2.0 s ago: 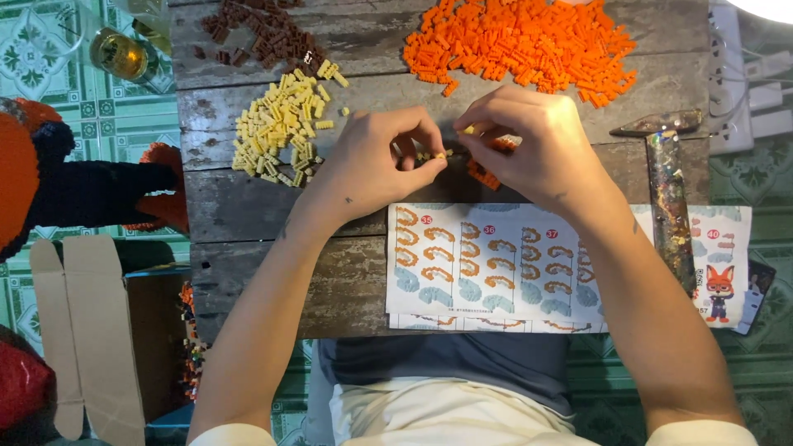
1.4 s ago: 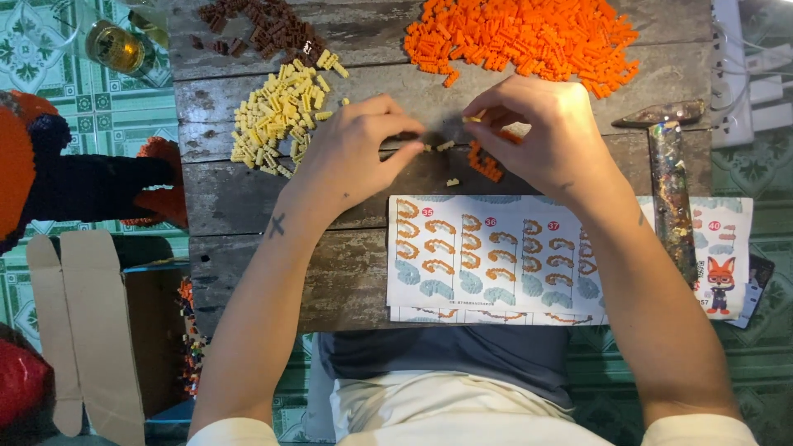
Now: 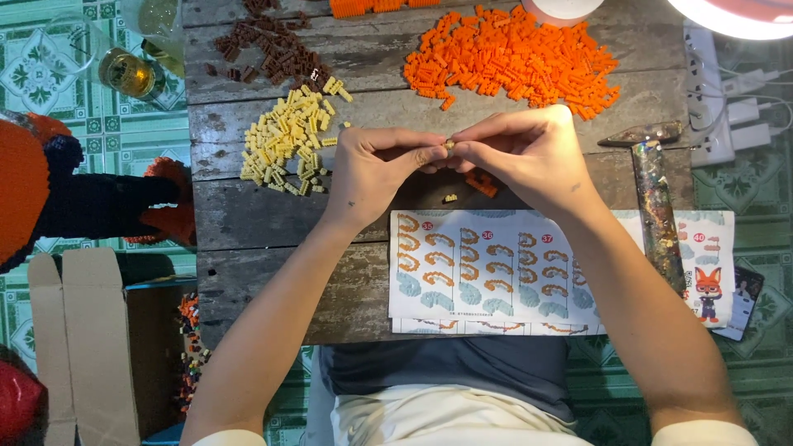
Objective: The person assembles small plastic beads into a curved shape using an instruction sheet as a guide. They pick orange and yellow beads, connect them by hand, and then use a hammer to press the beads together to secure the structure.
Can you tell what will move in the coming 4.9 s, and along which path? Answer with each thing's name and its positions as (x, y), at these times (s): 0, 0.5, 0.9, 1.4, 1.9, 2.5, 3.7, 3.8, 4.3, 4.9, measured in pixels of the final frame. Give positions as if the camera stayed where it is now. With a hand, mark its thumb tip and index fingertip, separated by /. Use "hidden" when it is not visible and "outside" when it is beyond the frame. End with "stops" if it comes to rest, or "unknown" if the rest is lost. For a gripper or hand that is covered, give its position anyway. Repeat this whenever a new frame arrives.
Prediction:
small yellow brick assembly: (449, 145) (450, 144) (441, 138) (429, 131) (417, 125) (436, 128) (436, 121) (437, 122) (434, 123) (430, 121)
left hand: (442, 149)/(441, 136) (443, 150)/(444, 138) (446, 152)/(450, 133) (414, 136)/(427, 127) (417, 144)/(428, 117) (434, 144)/(439, 114) (435, 126)/(437, 105) (436, 127)/(438, 106) stops
right hand: (461, 152)/(458, 141) (460, 155)/(461, 142) (460, 151)/(457, 141) (461, 167)/(453, 158) (440, 166)/(437, 153) (460, 141)/(457, 127) (456, 123)/(459, 130) (455, 123)/(457, 130) (456, 124)/(451, 130) (448, 128)/(443, 127)

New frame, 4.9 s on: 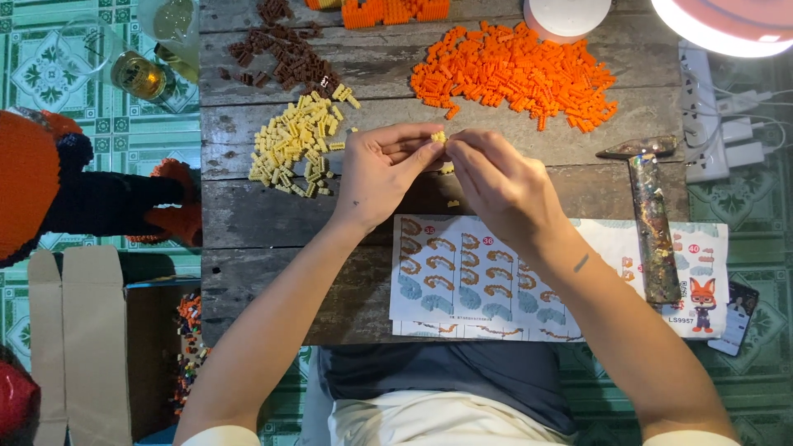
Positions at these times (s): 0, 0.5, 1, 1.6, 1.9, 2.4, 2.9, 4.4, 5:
small yellow brick assembly: (439, 138) (440, 136) (441, 136) (442, 137) (442, 136) (436, 134) (429, 150) (429, 165) (429, 166)
long yellow brick: (447, 168) (447, 168) (447, 168) (447, 168) (447, 168) (447, 168) (447, 168) (433, 163) (431, 167)
left hand: (439, 145)/(441, 127) (440, 142)/(442, 125) (441, 141)/(441, 122) (442, 142)/(443, 122) (444, 143)/(445, 122) (439, 142)/(442, 124) (428, 156)/(429, 144) (428, 167)/(432, 161) (430, 168)/(434, 159)
right hand: (456, 144)/(451, 143) (458, 143)/(456, 144) (466, 144)/(463, 136) (464, 147)/(461, 138) (460, 149)/(458, 137) (448, 142)/(449, 135) (459, 162)/(457, 160) (455, 165)/(451, 161) (455, 172)/(448, 166)

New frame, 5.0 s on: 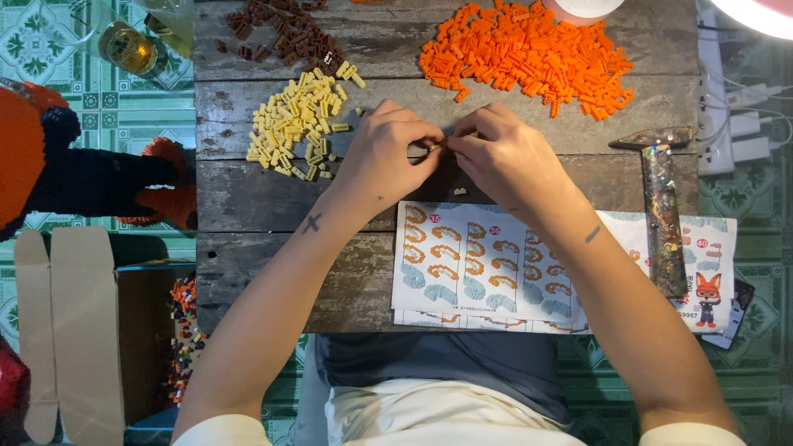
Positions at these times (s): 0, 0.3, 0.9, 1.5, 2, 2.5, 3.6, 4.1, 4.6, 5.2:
small yellow brick assembly: (437, 145) (442, 146) (445, 142) (447, 145) (448, 146) (448, 146) (449, 146) (479, 116) (510, 160) (506, 161)
tiny yellow brick: (460, 191) (460, 191) (468, 163) (476, 137) (472, 143) (465, 144) hidden hidden hidden hidden
left hand: (439, 147)/(443, 137) (437, 151)/(441, 142) (437, 146)/(444, 138) (439, 150)/(446, 142) (440, 150)/(448, 142) (439, 150)/(447, 140) (442, 150)/(448, 140) (454, 159)/(452, 152) (482, 180)/(485, 166) (482, 176)/(486, 164)
right hand: (463, 152)/(457, 145) (480, 160)/(477, 150) (468, 185)/(467, 178) (485, 143)/(482, 136) (486, 146)/(483, 140) (477, 151)/(477, 145) (471, 154)/(470, 148) (508, 124)/(506, 110) (528, 170)/(530, 166) (527, 170)/(524, 165)

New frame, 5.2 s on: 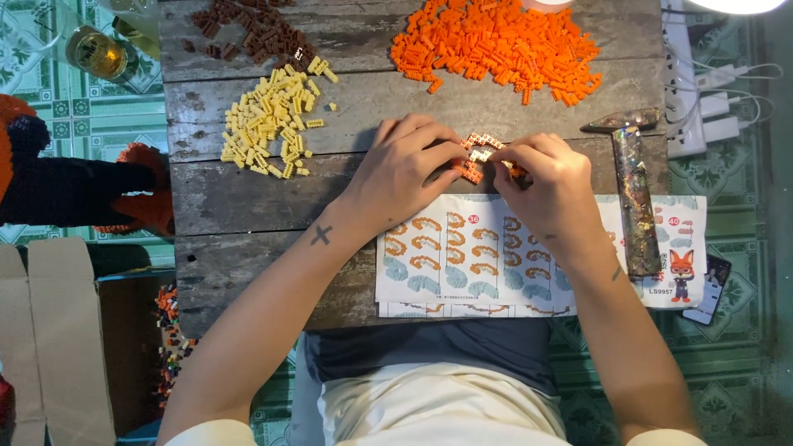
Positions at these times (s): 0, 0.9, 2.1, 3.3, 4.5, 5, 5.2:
curved orange brick piece: (488, 154) (486, 158) (487, 148) (474, 170) stops
small yellow brick assembly: (481, 156) (482, 158) (499, 157) (476, 171) stops
low wooden plank table: (419, 149) (419, 149) (419, 149) (419, 149) (421, 140) (423, 131) (419, 131)
left hand: (458, 173)/(461, 161) (453, 168)/(468, 160) (476, 187)/(490, 150) (454, 154)/(471, 129) (191, 214)/(175, 201) (193, 215)/(169, 199) (183, 223)/(159, 207)
right hand: (502, 164)/(498, 159) (496, 165)/(496, 155) (507, 167)/(513, 163) (525, 189)/(520, 166) (657, 224)/(669, 186) (654, 212)/(670, 174) (655, 208)/(671, 169)

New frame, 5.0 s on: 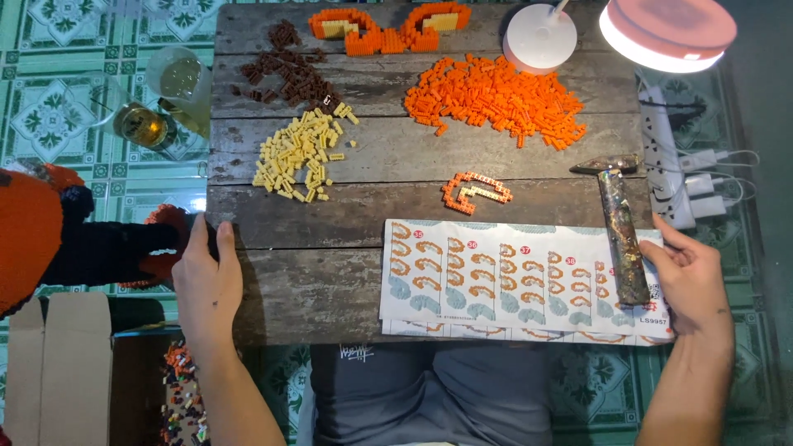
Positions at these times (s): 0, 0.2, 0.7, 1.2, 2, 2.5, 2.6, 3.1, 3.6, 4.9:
curved orange brick piece: (475, 192) (475, 192) (475, 192) (475, 192) (471, 175) (464, 163) (467, 165) (472, 160) (468, 157) (482, 180)
small yellow brick assembly: (477, 193) (477, 193) (477, 193) (477, 193) (472, 178) (464, 164) (467, 166) (471, 163) (468, 160) (486, 184)
low wooden plank table: (430, 171) (427, 168) (428, 158) (428, 138) (421, 127) (420, 130) (420, 124) (426, 110) (423, 113) (431, 148)
left hand: (223, 228)/(202, 217) (214, 232)/(192, 222) (206, 231)/(190, 209) (204, 210)/(184, 198) (196, 200)/(182, 191) (194, 199)/(178, 188) (193, 196)/(176, 182) (202, 174)/(191, 166) (203, 174)/(191, 166) (229, 227)/(203, 200)
right hand: (643, 251)/(652, 218) (643, 246)/(651, 212) (645, 233)/(658, 198) (647, 215)/(659, 178) (503, 202)/(494, 155) (484, 162)/(486, 144) (485, 163)/(489, 148) (489, 162)/(498, 145) (491, 165)/(497, 142) (676, 236)/(650, 219)

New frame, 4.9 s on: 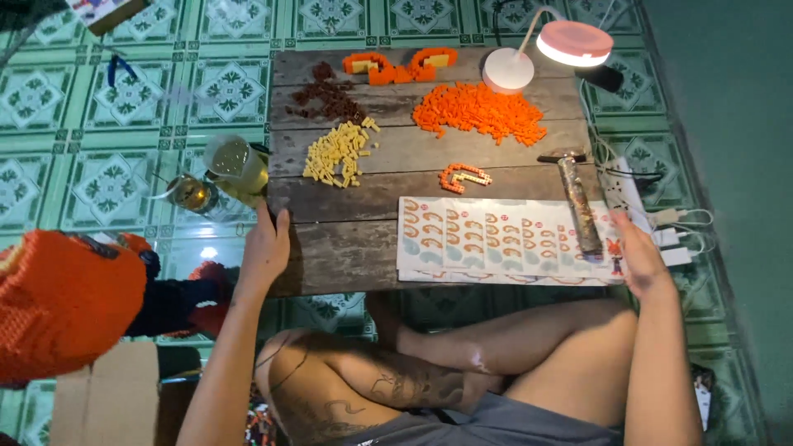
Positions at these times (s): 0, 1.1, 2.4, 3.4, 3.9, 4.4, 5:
curved orange brick piece: (463, 177) (463, 177) (459, 198) (500, 231) (497, 223) (489, 221) (413, 216)
orange brick fox ears model: (399, 68) (399, 68) (403, 90) (385, 202) (382, 205) (378, 206) (373, 207)
small yellow brick assembly: (466, 178) (466, 178) (462, 197) (503, 229) (499, 221) (493, 221) (416, 216)
low wooden plank table: (431, 166) (443, 175) (429, 192) stops
left hand: (285, 215)/(265, 203) (291, 212)/(276, 214) (419, 108)/(415, 82) (397, 252)/(397, 222) (399, 251)/(397, 220) (399, 251)/(395, 222) (400, 257)/(390, 215)
right hand: (624, 220)/(608, 217) (612, 224)/(608, 229) (476, 204)/(472, 192) (522, 235)/(520, 223) (524, 234)/(522, 218) (517, 230)/(514, 221) (439, 220)/(436, 206)

